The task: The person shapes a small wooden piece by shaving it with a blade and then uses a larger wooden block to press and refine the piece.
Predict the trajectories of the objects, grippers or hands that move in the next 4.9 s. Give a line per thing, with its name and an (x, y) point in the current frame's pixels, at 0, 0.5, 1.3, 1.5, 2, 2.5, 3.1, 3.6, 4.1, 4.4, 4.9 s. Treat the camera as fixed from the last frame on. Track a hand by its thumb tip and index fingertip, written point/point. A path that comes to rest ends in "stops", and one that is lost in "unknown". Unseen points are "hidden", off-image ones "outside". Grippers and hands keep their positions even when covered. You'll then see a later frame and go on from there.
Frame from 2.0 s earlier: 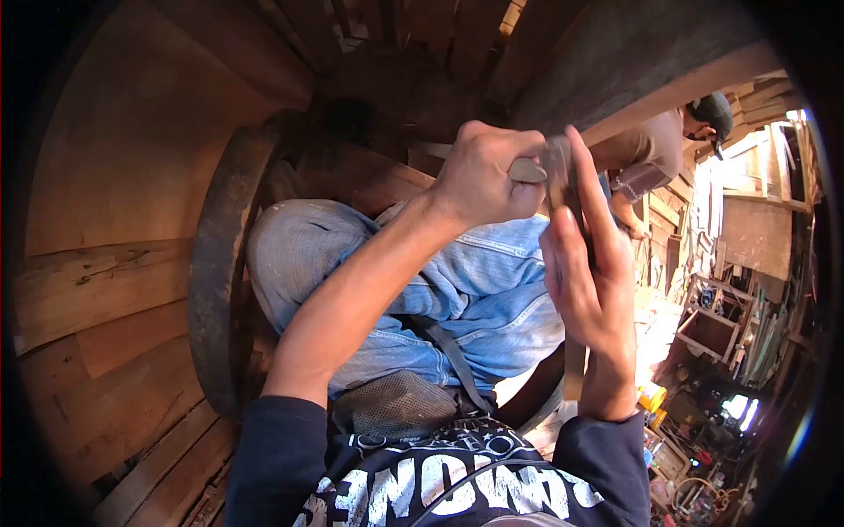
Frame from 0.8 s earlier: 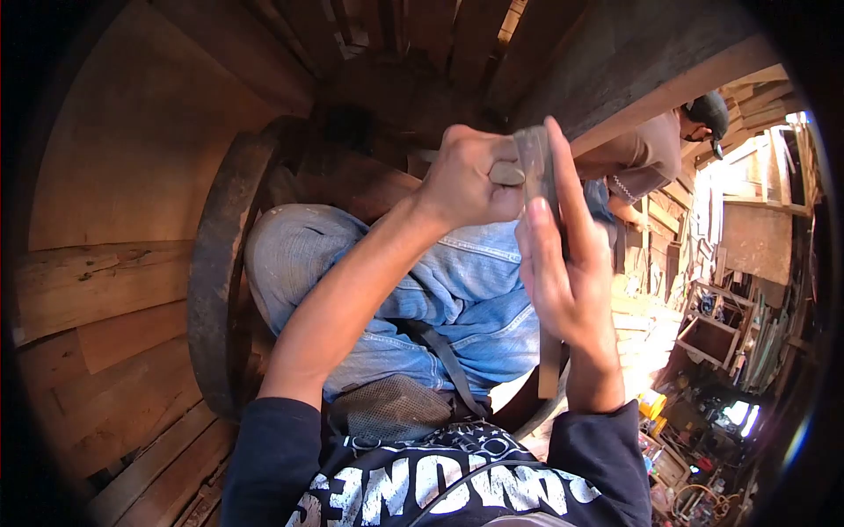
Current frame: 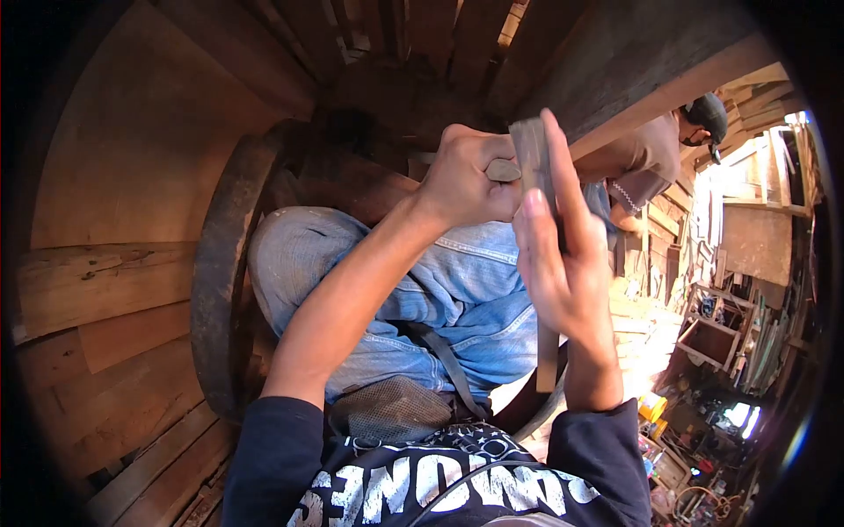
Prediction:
thin wooden stick with tapered tip: (502, 170) (498, 158) (506, 159) (508, 160) (511, 152) (486, 142) (461, 138) (467, 147) (506, 154) stops
long wooden block wrapped with sandpaper: (541, 198) (536, 198) (540, 199) (539, 207) (550, 185) (543, 190) (528, 159) (536, 166) (565, 156) stops
left hand: (526, 178)/(522, 172) (517, 168)/(505, 169) (519, 169)/(506, 171) (517, 164)/(506, 167) (535, 149)/(511, 156) (512, 140)/(482, 152) (499, 132)/(468, 146) (504, 138)/(478, 149) (536, 134)/(506, 141) stops
right hand: (539, 197)/(552, 127) (532, 195)/(552, 128) (539, 194)/(556, 127) (543, 195)/(553, 132) (568, 156)/(564, 70) (548, 169)/(561, 108) (535, 154)/(541, 94) (537, 159)/(559, 98) (544, 136)/(602, 86) (538, 139)/(596, 84) (537, 145)/(595, 89)

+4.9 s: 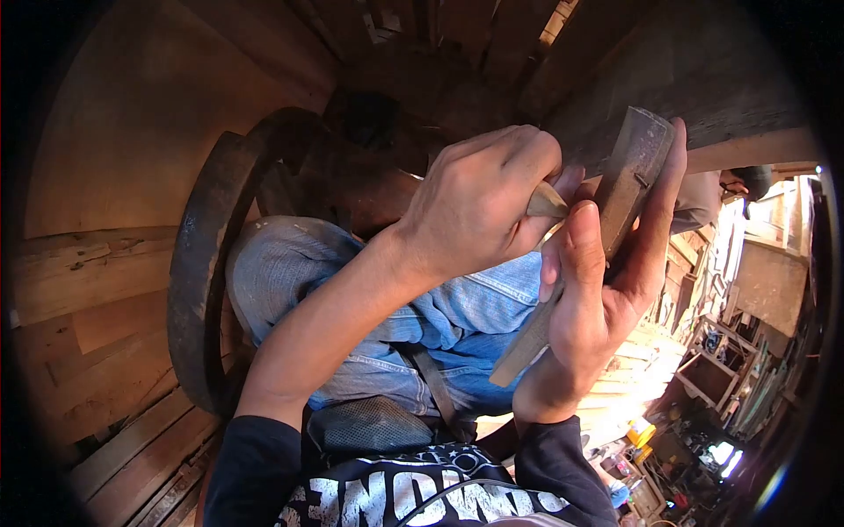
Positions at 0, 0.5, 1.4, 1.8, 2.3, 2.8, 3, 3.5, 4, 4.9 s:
thin wooden stick with tapered tip: (543, 202) (543, 200) (547, 203) (512, 213) (534, 194) (573, 152) (576, 152) (524, 112) (533, 89) (534, 66)
long wooden block wrapped with sandpaper: (611, 224) (610, 225) (610, 233) (592, 232) (604, 227) (637, 211) (687, 220) (595, 204) (463, 234) (455, 217)
left hand: (576, 182)/(540, 181) (571, 185)/(538, 181) (570, 188)/(540, 188) (538, 239)/(500, 227) (573, 184)/(522, 195) (581, 147)/(549, 153) (568, 142)/(543, 152) (579, 103)/(527, 130) (579, 122)/(557, 61) (542, 102)/(528, 43)
right hand: (583, 204)/(672, 134) (582, 200)/(669, 134) (583, 208)/(670, 138) (552, 220)/(656, 136) (581, 204)/(675, 143) (600, 144)/(742, 105) unknown

